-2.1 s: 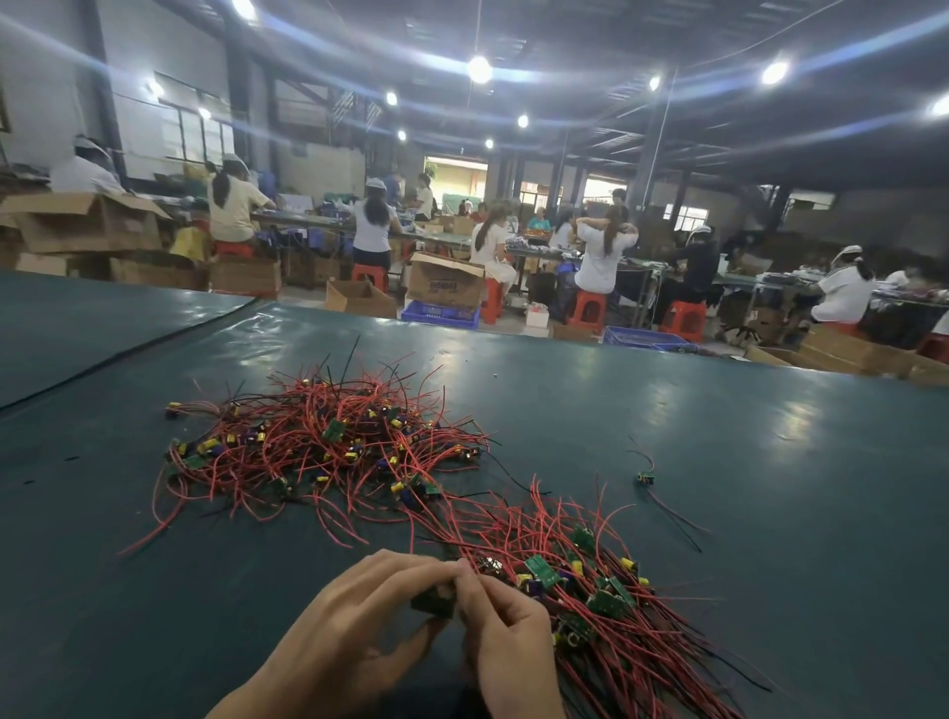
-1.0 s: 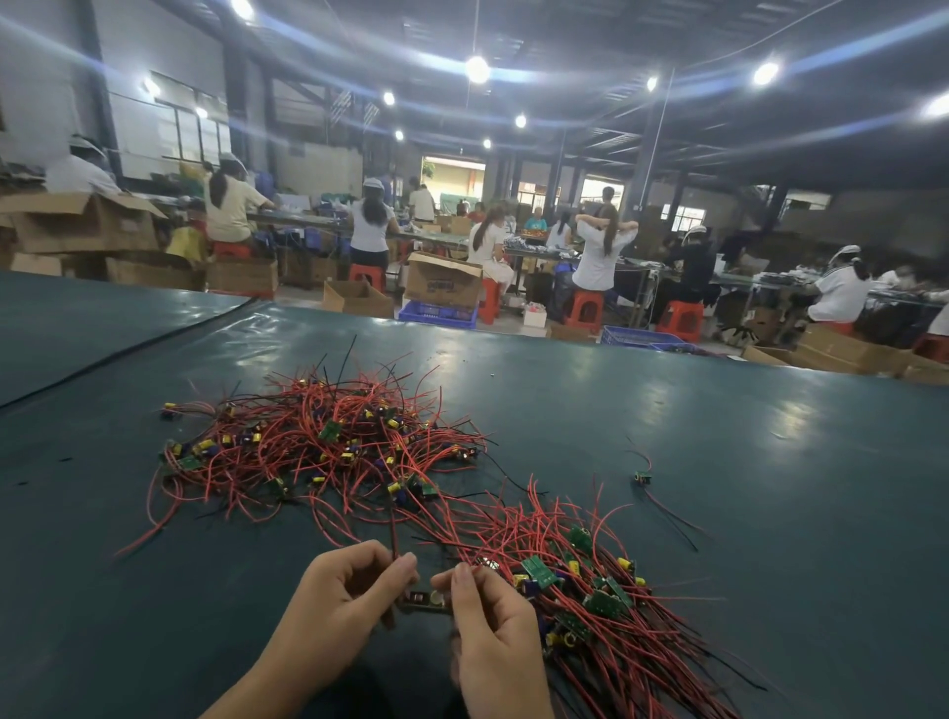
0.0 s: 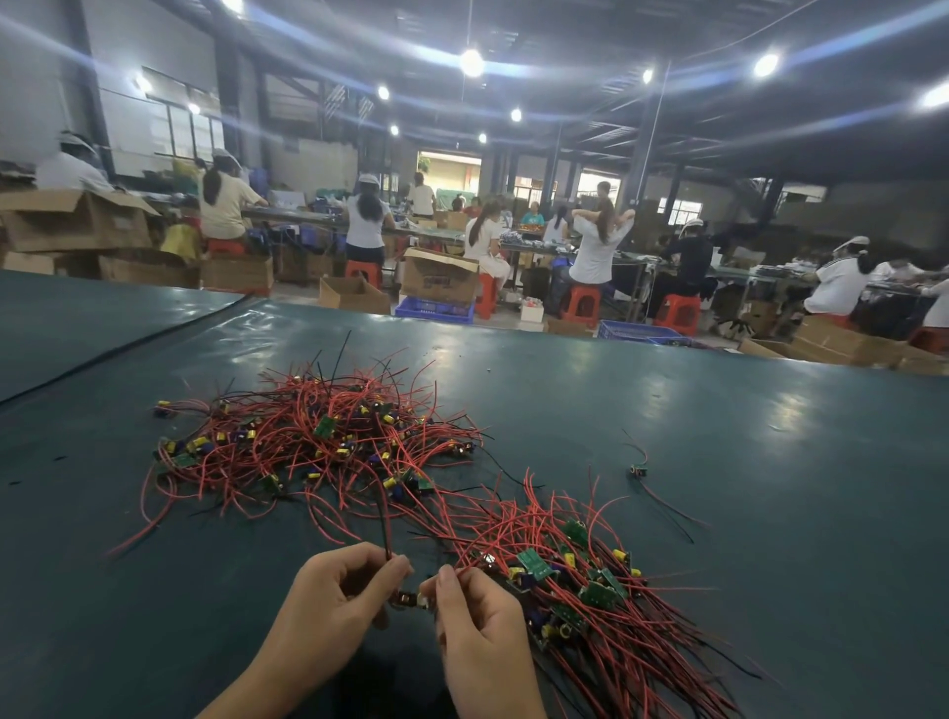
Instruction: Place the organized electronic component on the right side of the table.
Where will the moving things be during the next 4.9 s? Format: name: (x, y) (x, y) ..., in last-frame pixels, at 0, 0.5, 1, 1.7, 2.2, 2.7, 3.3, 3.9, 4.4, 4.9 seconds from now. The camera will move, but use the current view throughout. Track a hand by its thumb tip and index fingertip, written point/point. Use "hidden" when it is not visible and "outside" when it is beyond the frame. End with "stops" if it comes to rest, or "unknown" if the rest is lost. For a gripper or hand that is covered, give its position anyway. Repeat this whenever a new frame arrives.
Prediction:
small green circuit board with red and black wires: (411, 599) (402, 617) (416, 608) (434, 597) (431, 594) (436, 595) (436, 599) (428, 598) (420, 604) (437, 601)
left hand: (409, 566)/(410, 583) (411, 576)/(412, 597) (422, 583)/(432, 597) (415, 575)/(419, 603) (401, 569)/(371, 522) (422, 595)/(431, 581) (419, 600)/(427, 602) (417, 601)/(422, 595) (417, 604)/(422, 599) (425, 599)/(414, 601)
right hand: (438, 567)/(416, 599) (417, 582)/(408, 613) (423, 577)/(412, 609) (461, 558)/(442, 584) (455, 562)/(433, 591) (453, 565)/(432, 591) (456, 566)/(432, 597) (438, 575)/(419, 608) (427, 581)/(412, 615) (453, 568)/(430, 598)

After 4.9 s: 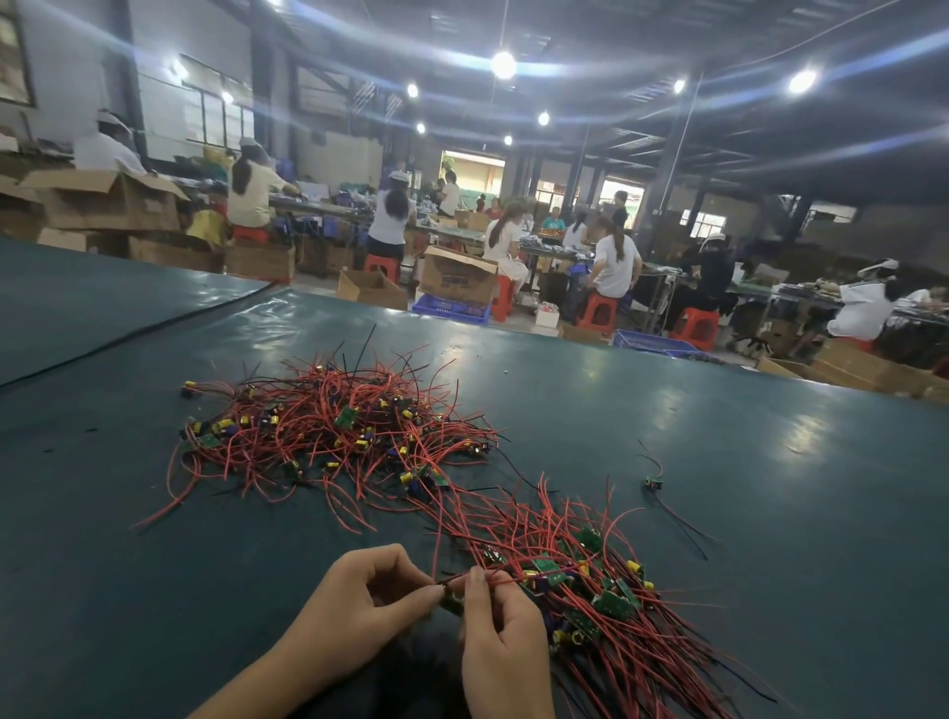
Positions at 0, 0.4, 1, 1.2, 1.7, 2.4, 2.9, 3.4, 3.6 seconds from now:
small green circuit board with red and black wires: (452, 597) (446, 585) (429, 598) (432, 592) (439, 595) (426, 590) (442, 593) stops
left hand: (441, 594)/(430, 595) (449, 588)/(437, 584) (438, 563)/(411, 619) (438, 561)/(437, 600) (439, 563)/(438, 594) (434, 565)/(433, 591) (445, 582)/(446, 589) (429, 567)/(440, 584) (438, 570)/(442, 583)
right hand: (470, 566)/(446, 594) (450, 568)/(438, 594) (439, 577)/(421, 599) (445, 579)/(428, 592) (457, 574)/(440, 606) (427, 591)/(425, 599) (449, 585)/(435, 598) (452, 571)/(436, 596) (445, 573)/(437, 592)

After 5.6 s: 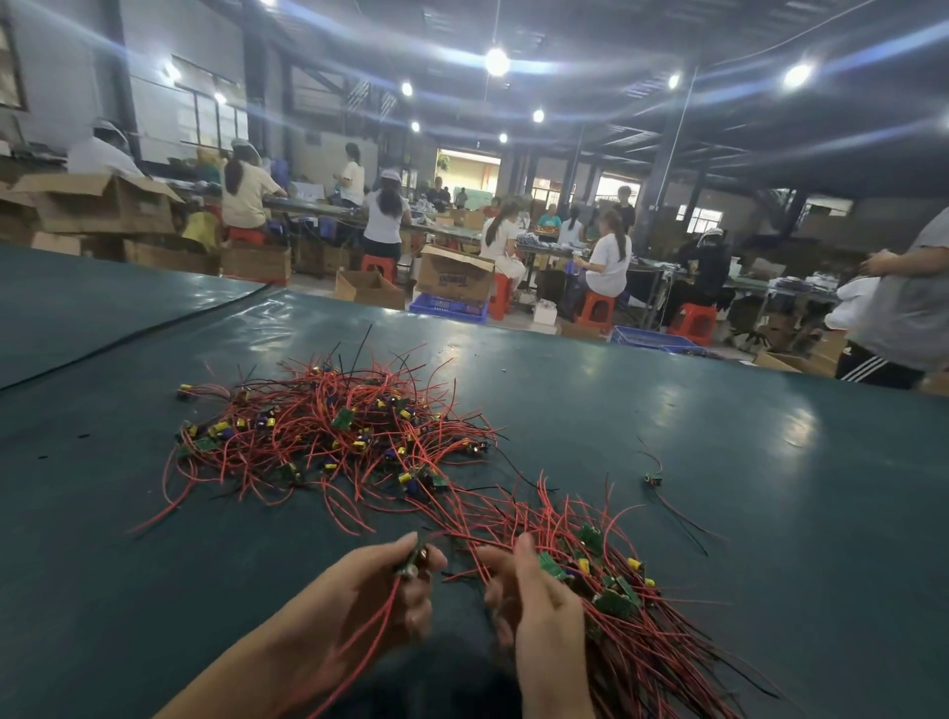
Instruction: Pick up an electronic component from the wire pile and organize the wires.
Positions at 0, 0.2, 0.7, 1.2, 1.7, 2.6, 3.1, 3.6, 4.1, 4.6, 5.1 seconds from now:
small green circuit board with red and black wires: hidden (436, 622) (443, 639) (434, 584) (501, 553) (516, 603) hidden hidden hidden hidden hidden
small circuit board with yellow and blue parts and red and black wires: (329, 467) (329, 467) (329, 467) (329, 467) (329, 467) (342, 488) (356, 535) (376, 599) (376, 587) (390, 619) (388, 618)
right hand: (520, 538)/(468, 557) (448, 566)/(420, 592) (510, 544)/(499, 560) (469, 548)/(442, 582) (490, 555)/(483, 561) (479, 571)/(479, 551) (442, 621)/(429, 597) (440, 635)/(419, 613) (434, 636)/(412, 618) (417, 621)/(428, 633) (420, 616)/(423, 621)

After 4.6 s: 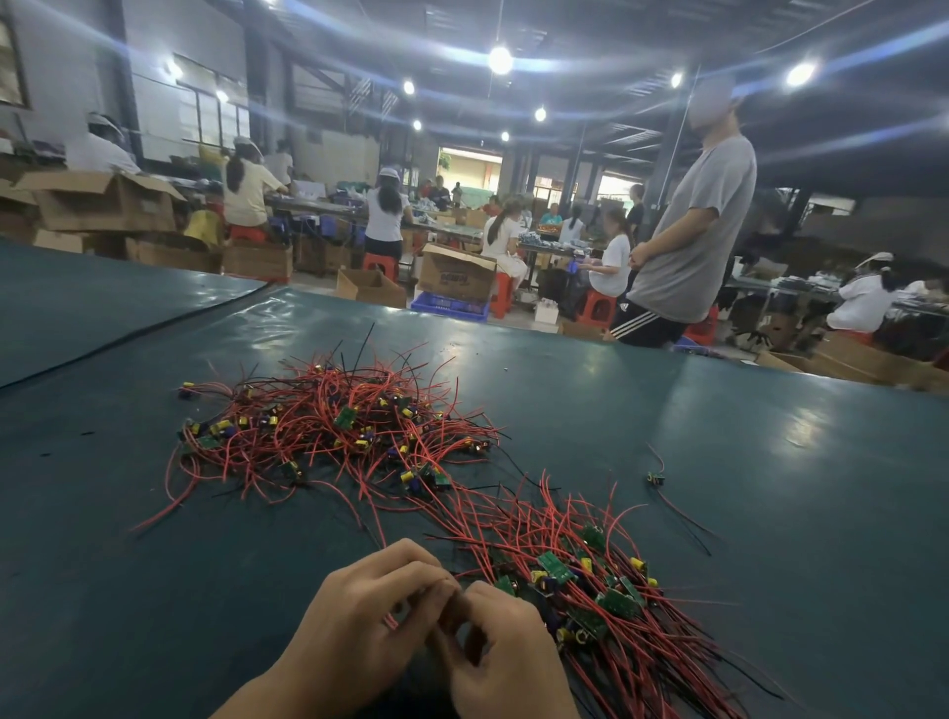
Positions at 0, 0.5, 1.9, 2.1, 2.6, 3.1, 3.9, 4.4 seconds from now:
small circuit board with yellow and blue parts and red and black wires: (393, 618) (391, 617) (399, 614) (398, 613) hidden hidden hidden (411, 565)
left hand: (449, 579)/(453, 589) (446, 576)/(450, 585) (452, 590)/(449, 593) (453, 584)/(449, 589) (455, 607)/(457, 607) (457, 601)/(426, 626) (442, 575)/(419, 599) (411, 558)/(419, 554)
right hand: (420, 620)/(431, 632) (423, 615)/(426, 620) (435, 602)/(453, 639) (439, 599)/(448, 631) (448, 576)/(476, 646) (481, 560)/(490, 629) (490, 567)/(470, 637) (539, 584)/(455, 579)

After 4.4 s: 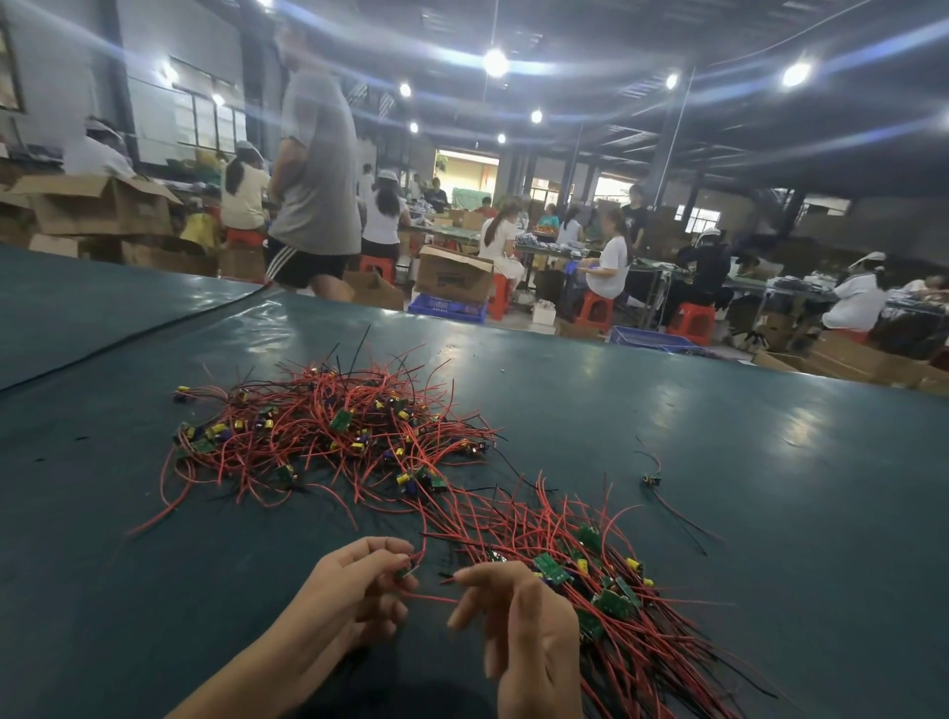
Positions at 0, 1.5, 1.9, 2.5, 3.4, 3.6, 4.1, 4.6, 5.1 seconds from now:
small circuit board with yellow and blue parts and red and black wires: (406, 568) (430, 571) (436, 569) (439, 593) (410, 551) (428, 572) (421, 559) (400, 538) (386, 537)
left hand: (406, 561)/(415, 557) (444, 558)/(425, 577) (431, 536)/(456, 607) (451, 575)/(449, 587) (417, 528)/(405, 573) (433, 542)/(424, 588) (428, 535)/(426, 581) (400, 513)/(403, 542) (396, 504)/(396, 560)
right hand: (532, 587)/(449, 582) (459, 573)/(443, 631) (475, 559)/(451, 614) (449, 575)/(419, 604) (555, 544)/(551, 629) (511, 536)/(511, 631) (511, 551)/(489, 625) (555, 547)/(516, 614) (545, 539)/(484, 606)

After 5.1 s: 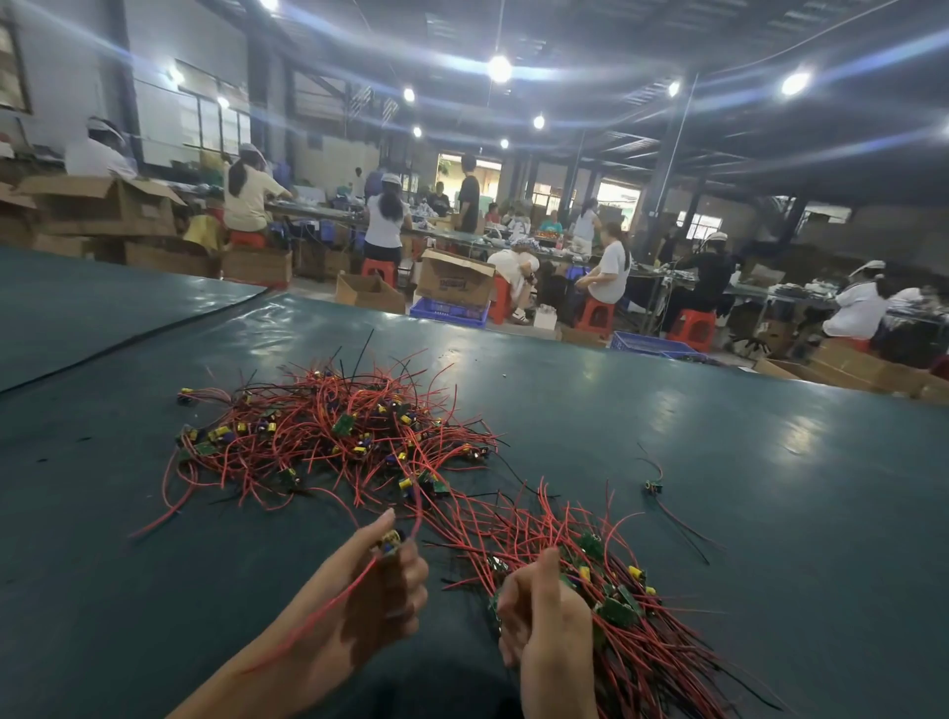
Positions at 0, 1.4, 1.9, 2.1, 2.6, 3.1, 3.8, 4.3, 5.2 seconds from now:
small circuit board with yellow and blue parts and red and black wires: (390, 543) (479, 598) (471, 584) (439, 598) (452, 589) (452, 595) (442, 587) (439, 580) (461, 586)
left hand: (400, 510)/(400, 566) (468, 633)/(476, 637) (483, 594)/(489, 614) (473, 569)/(478, 648) (465, 568)/(433, 649) (466, 576)/(447, 656) (455, 588)/(423, 656) (464, 558)/(438, 639) (454, 568)/(473, 631)
right hand: (550, 547)/(488, 614) (486, 569)/(472, 616) (485, 568)/(464, 617) (469, 579)/(470, 640) (500, 562)/(472, 603) (555, 546)/(518, 574) (567, 540)/(524, 556) (507, 546)/(471, 583) (520, 552)/(477, 566)

